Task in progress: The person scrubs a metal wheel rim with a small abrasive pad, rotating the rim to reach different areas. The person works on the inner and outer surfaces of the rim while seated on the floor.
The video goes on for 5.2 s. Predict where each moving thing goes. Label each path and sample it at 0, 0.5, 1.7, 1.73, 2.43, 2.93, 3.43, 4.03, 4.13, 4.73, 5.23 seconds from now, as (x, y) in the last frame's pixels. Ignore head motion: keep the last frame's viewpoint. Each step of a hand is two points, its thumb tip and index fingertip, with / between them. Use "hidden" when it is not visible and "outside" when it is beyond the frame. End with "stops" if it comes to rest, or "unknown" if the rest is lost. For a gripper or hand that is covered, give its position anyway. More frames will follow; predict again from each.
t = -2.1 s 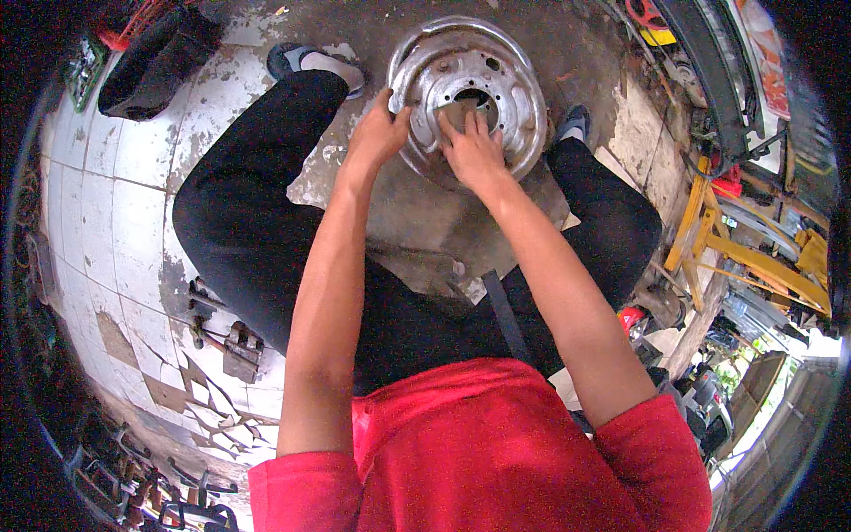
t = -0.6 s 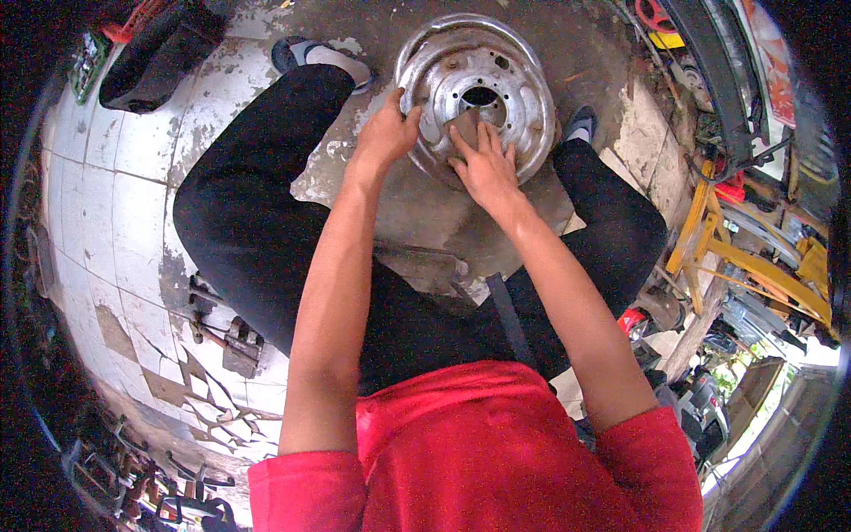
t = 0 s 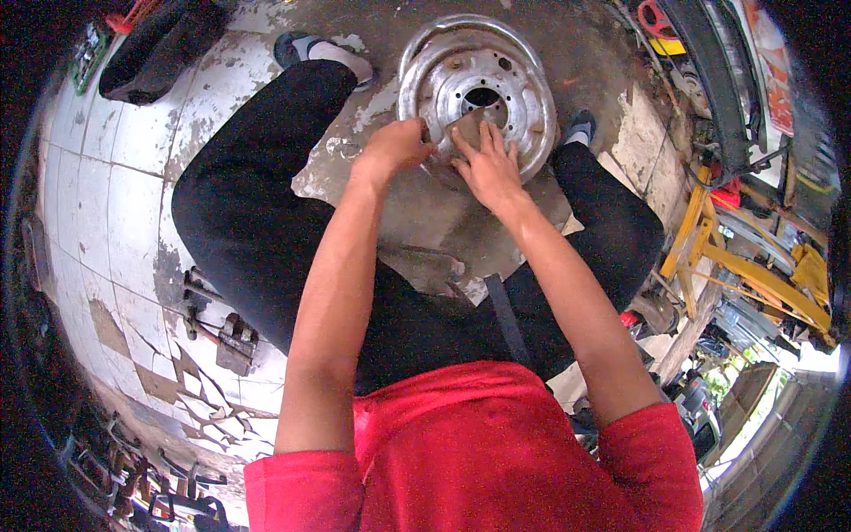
left hand: (431, 148)/(417, 135) (430, 147)/(417, 139) (437, 138)/(419, 135) (437, 140)/(419, 136) (435, 130)/(421, 125) (433, 129)/(421, 124) (441, 149)/(452, 120) (458, 156)/(444, 118) (454, 159)/(440, 122) (462, 154)/(445, 119) (464, 162)/(449, 125)
right hand: (456, 162)/(454, 125) (455, 166)/(454, 131) (454, 159)/(455, 124) (454, 158)/(455, 123) (449, 143)/(451, 109) (448, 145)/(450, 111) (459, 154)/(449, 131) (530, 120)/(523, 94) (525, 123)/(518, 96) (531, 133)/(527, 100) (532, 138)/(530, 105)

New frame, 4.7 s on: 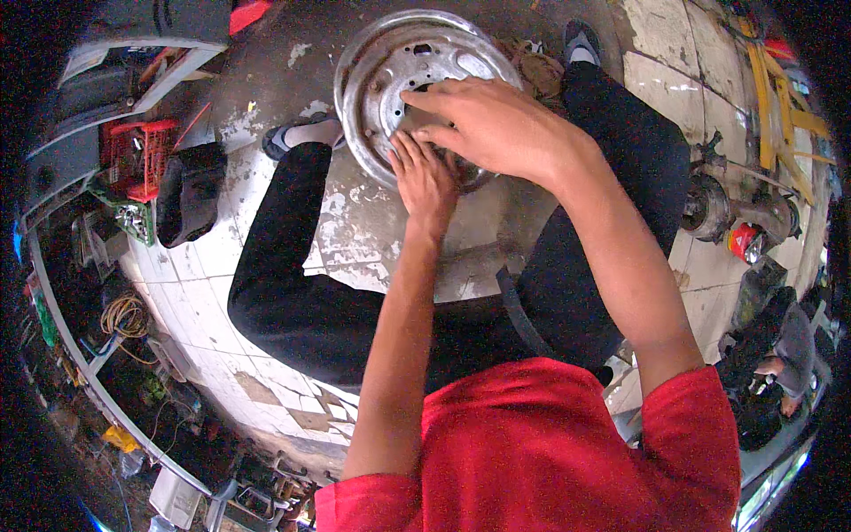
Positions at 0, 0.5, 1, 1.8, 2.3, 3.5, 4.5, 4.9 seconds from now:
left hand: (448, 155)/(412, 134) (452, 163)/(418, 138) (453, 170)/(418, 146) (447, 151)/(412, 128) (455, 165)/(423, 136) (459, 159)/(430, 127) (450, 171)/(411, 141) (451, 164)/(414, 139)
right hand: (429, 134)/(414, 98) (436, 135)/(423, 98) (436, 130)/(426, 94) (441, 122)/(429, 84) (433, 123)/(422, 84) (430, 129)/(419, 95) (443, 101)/(437, 62) (443, 104)/(436, 63)

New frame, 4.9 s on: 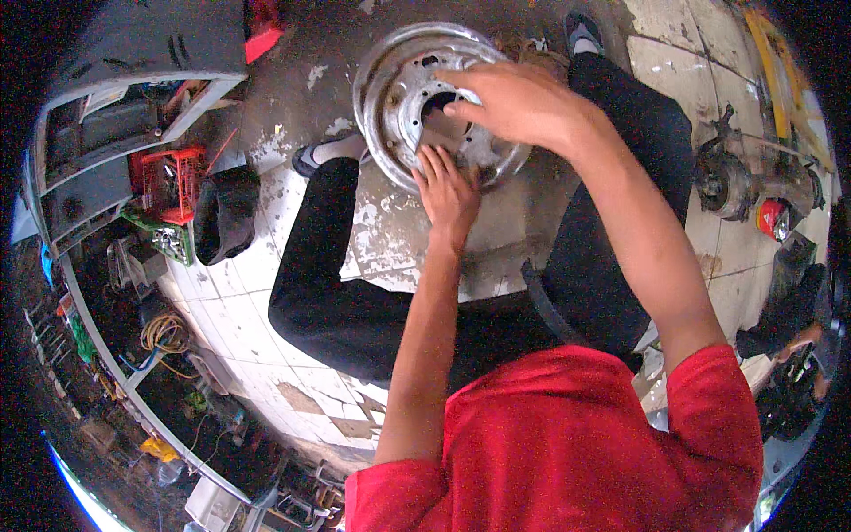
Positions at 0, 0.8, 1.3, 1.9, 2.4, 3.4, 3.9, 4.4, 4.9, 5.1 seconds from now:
small brown abrasive pad: (443, 133) (435, 125) (442, 131) (442, 135) (433, 123) (410, 112) (420, 112) (433, 123) (438, 133) (425, 122)
left hand: (472, 166)/(435, 145) (467, 156)/(429, 139) (480, 164)/(440, 145) (479, 165)/(437, 146) (468, 153)/(427, 133) (443, 141)/(413, 125) (452, 144)/(424, 128) (464, 151)/(433, 134) (472, 157)/(438, 137) (466, 148)/(430, 127)
right hand: (452, 110)/(441, 72) (451, 120)/(438, 85) (454, 126)/(443, 90) stops

